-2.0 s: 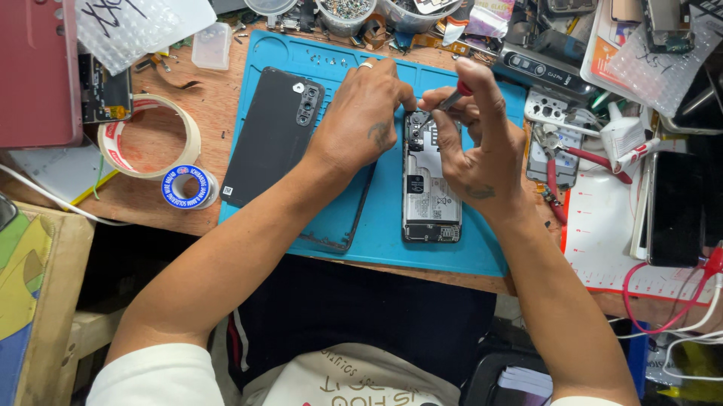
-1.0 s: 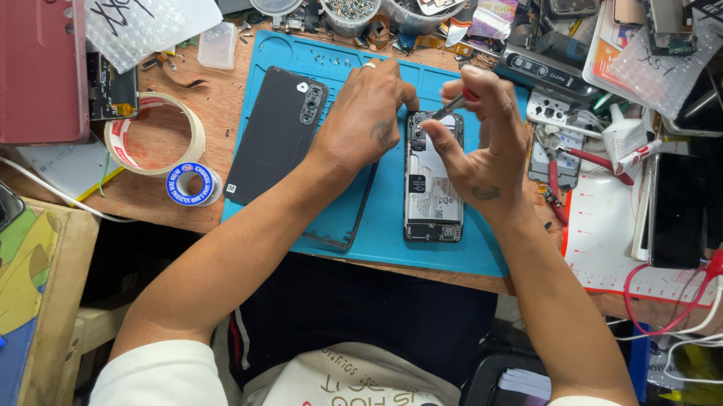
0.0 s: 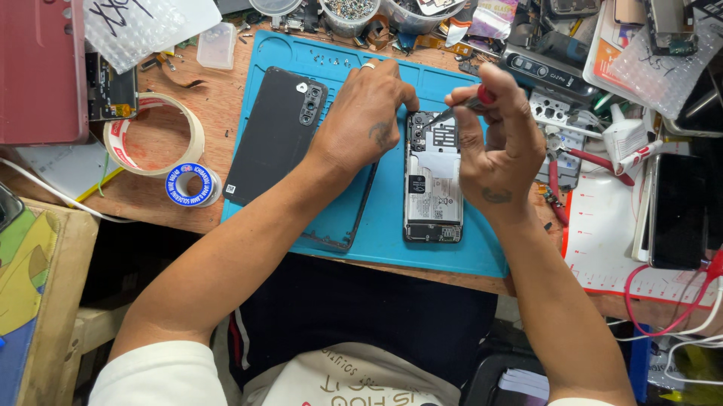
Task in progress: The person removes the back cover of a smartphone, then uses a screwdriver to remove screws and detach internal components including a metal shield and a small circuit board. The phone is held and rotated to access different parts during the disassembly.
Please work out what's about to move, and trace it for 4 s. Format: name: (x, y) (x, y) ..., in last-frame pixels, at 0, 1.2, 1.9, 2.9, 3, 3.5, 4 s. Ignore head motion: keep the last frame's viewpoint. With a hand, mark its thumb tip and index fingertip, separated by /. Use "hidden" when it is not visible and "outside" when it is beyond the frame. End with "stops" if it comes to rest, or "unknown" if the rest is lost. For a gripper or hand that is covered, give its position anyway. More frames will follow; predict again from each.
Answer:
precision screwdriver with red cap: (459, 108) (464, 99) (486, 96) (503, 87) (503, 87) (506, 88) (518, 84)
left hand: (385, 112)/(412, 109) (385, 111)/(411, 109) (429, 134)/(427, 116) (434, 118)/(430, 108) (439, 120)/(429, 111) (438, 106)/(423, 105) (385, 56)/(389, 53)
right hand: (450, 111)/(480, 73) (442, 119)/(496, 64) (469, 105)/(535, 65) (489, 93)/(565, 52) (487, 92)/(563, 52) (490, 93)/(565, 54) (500, 90)/(581, 50)

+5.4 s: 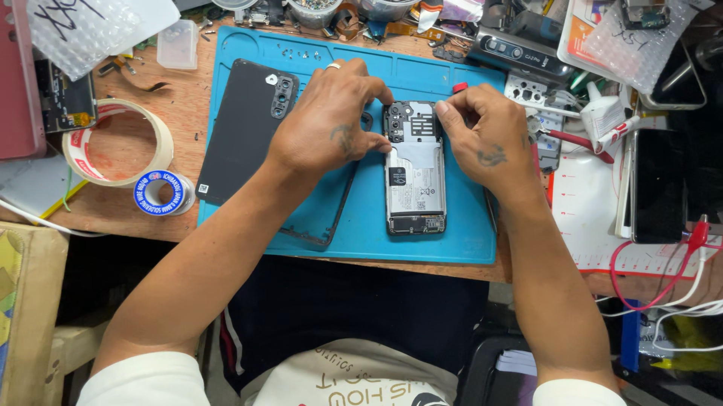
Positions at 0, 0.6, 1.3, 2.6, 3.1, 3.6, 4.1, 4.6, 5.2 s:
opened smartphone with exposed battery: (415, 168) (413, 168) (412, 167) (414, 166) (416, 166) (416, 166) (405, 166) (405, 168) (401, 181)
black and silver motherboard shield cover: (413, 129) (413, 129) (413, 129) (413, 129) (413, 129) (413, 129) (413, 129) (396, 129) (394, 144)
left hand: (387, 153)/(387, 101) (387, 152)/(389, 101) (393, 166)/(390, 95) (396, 167)/(383, 99) (396, 169)/(389, 99) (396, 168)/(393, 100) (385, 87)/(384, 86) (381, 270)/(369, 245) (393, 256)/(382, 236)
right hand: (438, 104)/(446, 106) (434, 114)/(438, 114) (393, 151)/(413, 101) (410, 157)/(410, 102) (408, 153)/(413, 98) (406, 150)/(418, 93) (433, 189)/(441, 150) (401, 127)/(403, 92) (394, 121)/(411, 98)

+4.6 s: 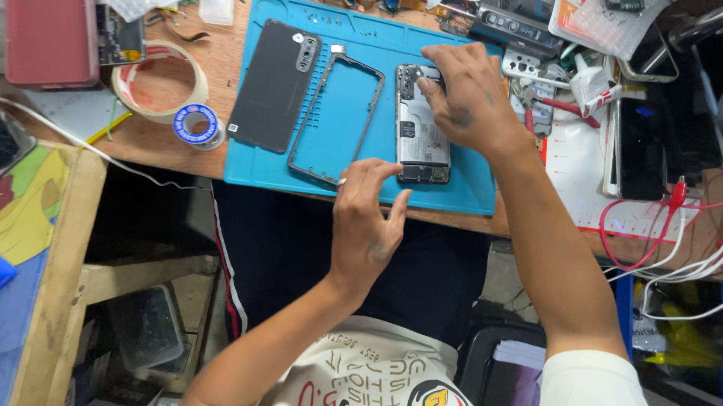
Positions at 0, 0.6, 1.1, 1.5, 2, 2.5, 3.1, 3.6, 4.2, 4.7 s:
opened smartphone with exposed battery: (423, 124) (420, 134) (423, 135) (427, 137) (426, 136) (429, 137) (432, 139) (436, 140) (442, 139) (407, 137)
black and silver motherboard shield cover: (417, 89) (415, 100) (421, 104) (428, 107) (427, 105) (431, 107) (436, 107) (441, 107) (449, 103) (411, 95)
left hand: (407, 195)/(400, 169) (414, 194)/(406, 172) (417, 194)/(408, 179) (416, 195)/(410, 178) (415, 195)/(409, 179) (417, 196)/(410, 180) (417, 198)/(411, 180) (425, 155)/(401, 112) (427, 151)/(413, 113) (388, 152)/(385, 124)
right hand: (422, 85)/(425, 55) (414, 85)/(428, 70) (399, 80)/(433, 83) (399, 67)/(437, 84) (400, 65)/(436, 87) (401, 66)/(439, 82) (409, 72)/(451, 76) (418, 78)/(455, 76) (444, 78)/(457, 73) (474, 91)/(492, 82)

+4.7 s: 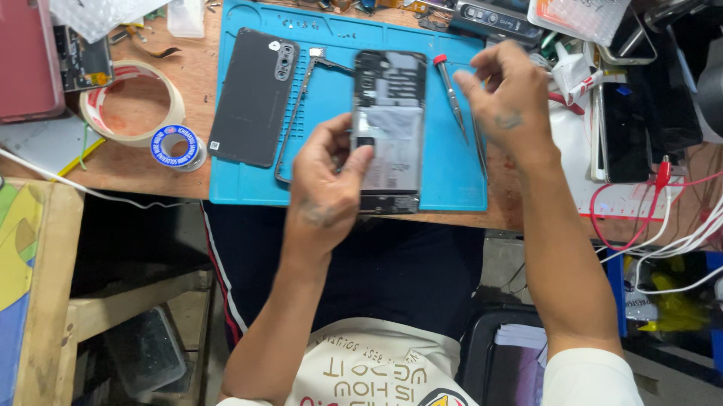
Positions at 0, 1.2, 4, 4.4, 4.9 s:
opened smartphone with exposed battery: (389, 132) (405, 165) (400, 150) (407, 143) (423, 155)
black and silver motherboard shield cover: (390, 87) (406, 126) (396, 111) (403, 102) (426, 115)
left hand: (369, 150)/(364, 119) (395, 176)/(388, 149) (390, 163)/(383, 140) (393, 159)/(387, 133) (407, 153)/(427, 138)

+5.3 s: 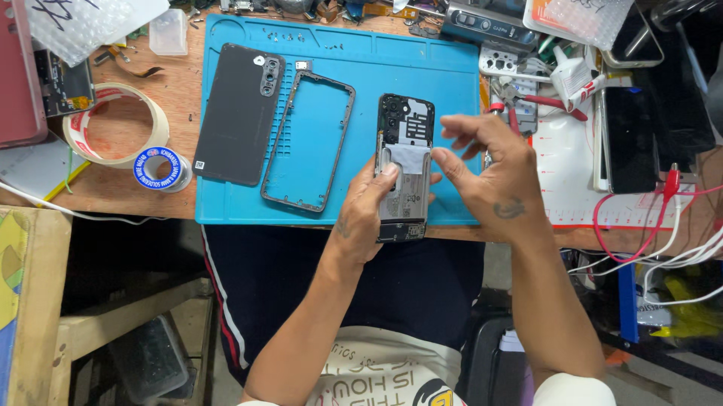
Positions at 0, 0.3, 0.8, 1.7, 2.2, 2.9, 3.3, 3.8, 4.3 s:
opened smartphone with exposed battery: (404, 168) (405, 168) (407, 168) (403, 166) (397, 165) (296, 217) (287, 224) stops
black and silver motherboard shield cover: (406, 126) (395, 124) (354, 108) (382, 116) (415, 114) (354, 104) (339, 108) (343, 115) (347, 122)
left hand: (394, 166)/(418, 146) (399, 177)/(416, 142) (407, 185)/(403, 136) (397, 182)/(409, 137) (391, 180)/(402, 137) (298, 240)/(301, 177) (292, 251)/(288, 188) (290, 249)/(288, 187) (294, 247)/(294, 185)
right hand: (435, 157)/(445, 122) (413, 125)/(420, 89) (394, 119)/(405, 93) (443, 118)/(429, 94) (467, 115)/(469, 105) (390, 80)/(389, 66) (373, 82)/(378, 70) (338, 80)/(341, 77) (312, 65)/(312, 57)

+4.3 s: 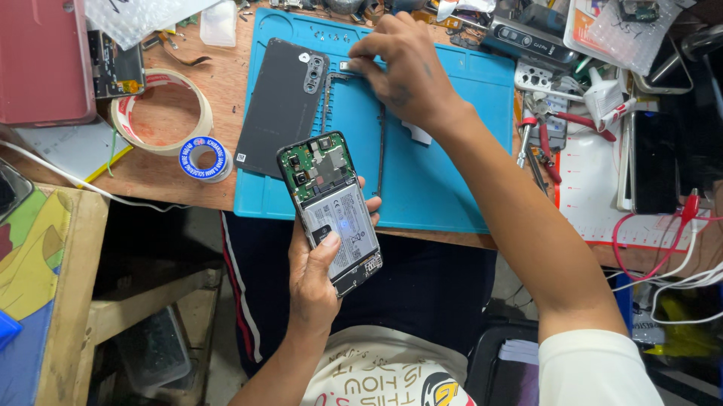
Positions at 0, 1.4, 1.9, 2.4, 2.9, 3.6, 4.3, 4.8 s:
opened smartphone with exposed battery: (331, 214) (343, 183) (328, 180) (333, 179) (332, 178) (328, 186) (330, 185) (364, 184)
black and silver motherboard shield cover: (418, 132) (418, 132) (430, 106) (433, 109) (435, 106) (427, 103) (420, 102) (419, 104)
small square silver component: (346, 67) (406, 45) stops
left hand: (336, 240)/(336, 180) (351, 212)/(345, 152) (339, 208)/(329, 149) (345, 206)/(334, 146) (347, 208)/(329, 144) (341, 212)/(329, 152) (325, 203)/(336, 154) (321, 187)/(372, 156)
right hand: (354, 65)/(354, 58) (413, 38)/(418, 31) (419, 118)/(431, 82) (417, 121)/(430, 79) (422, 120)/(433, 81) (422, 115)/(436, 72) (426, 113)/(439, 70) (439, 168)/(451, 160)

